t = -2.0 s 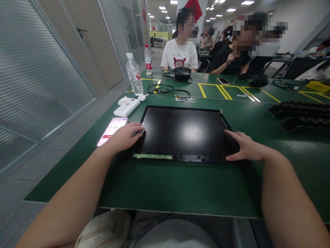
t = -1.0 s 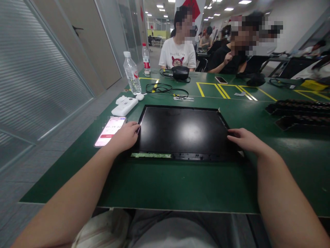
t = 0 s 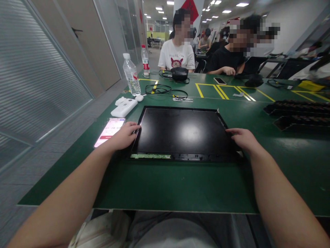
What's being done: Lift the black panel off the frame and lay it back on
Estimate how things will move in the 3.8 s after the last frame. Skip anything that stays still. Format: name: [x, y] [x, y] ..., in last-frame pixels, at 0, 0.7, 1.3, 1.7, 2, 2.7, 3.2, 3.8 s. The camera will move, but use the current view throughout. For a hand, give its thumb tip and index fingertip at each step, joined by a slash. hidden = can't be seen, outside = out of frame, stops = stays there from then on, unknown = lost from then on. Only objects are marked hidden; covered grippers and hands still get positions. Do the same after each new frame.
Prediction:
right hand: [228, 136]/[223, 131] [225, 153]/[221, 130] [225, 152]/[221, 130] [228, 154]/[220, 130] [230, 154]/[220, 130] [231, 154]/[219, 131] [227, 153]/[221, 130] [226, 152]/[223, 129]

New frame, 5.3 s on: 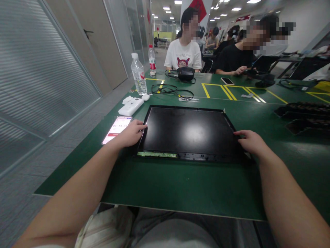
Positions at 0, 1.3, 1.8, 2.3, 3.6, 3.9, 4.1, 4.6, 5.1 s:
left hand: [143, 132]/[149, 129] [142, 132]/[147, 127] [143, 132]/[148, 127] [143, 132]/[148, 126] [144, 124]/[145, 116] [149, 123]/[146, 115] [150, 125]/[142, 115] [145, 129]/[151, 118] [148, 129]/[147, 127]

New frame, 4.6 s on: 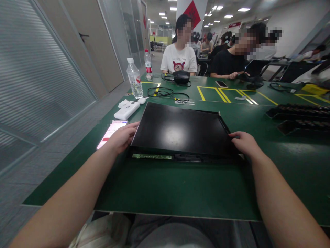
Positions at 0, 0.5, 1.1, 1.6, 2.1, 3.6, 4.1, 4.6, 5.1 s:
black flat panel: [182, 128] [182, 131] [181, 130] [181, 127] [185, 121] hidden [264, 124] [260, 124] [257, 124]
left hand: [141, 133]/[146, 122] [143, 133]/[143, 131] [149, 134]/[146, 130] [150, 131]/[148, 121] [147, 127]/[144, 114] [151, 140]/[152, 133] [152, 142]/[153, 136] stops
right hand: [233, 141]/[228, 137] [232, 140]/[227, 138] [232, 141]/[227, 137] [231, 138]/[228, 136] [231, 130]/[232, 129] unknown

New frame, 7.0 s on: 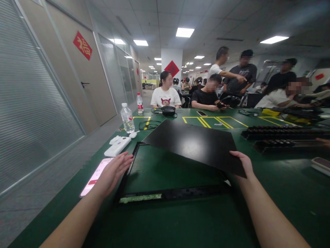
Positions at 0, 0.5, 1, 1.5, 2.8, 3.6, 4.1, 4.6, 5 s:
black flat panel: [205, 144] [173, 153] [163, 154] [162, 155] [167, 157] [170, 159] stops
left hand: [126, 154]/[129, 152] [120, 159]/[127, 149] [117, 158]/[125, 146] [116, 163]/[119, 151] [132, 161]/[130, 155] [133, 162]/[130, 158] stops

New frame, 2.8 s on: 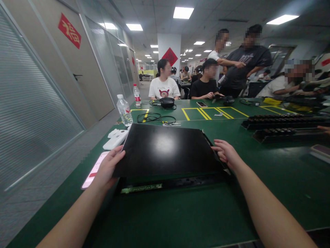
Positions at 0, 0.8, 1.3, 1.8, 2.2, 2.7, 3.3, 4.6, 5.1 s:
right hand: [215, 143]/[214, 141] [215, 143]/[214, 141] [213, 145]/[214, 142] [211, 148]/[211, 145] [210, 148]/[210, 146] [210, 149]/[209, 147] [210, 150]/[209, 148] stops

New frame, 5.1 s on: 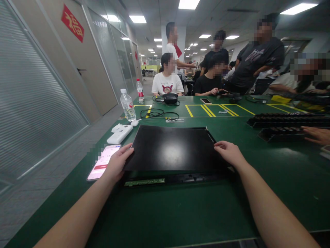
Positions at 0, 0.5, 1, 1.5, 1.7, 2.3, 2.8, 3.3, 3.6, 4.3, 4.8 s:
left hand: [136, 150]/[135, 144] [135, 150]/[135, 144] [135, 150]/[135, 146] [135, 153]/[136, 150] [135, 154]/[136, 153] [135, 156]/[136, 154] [136, 157]/[136, 154] stops

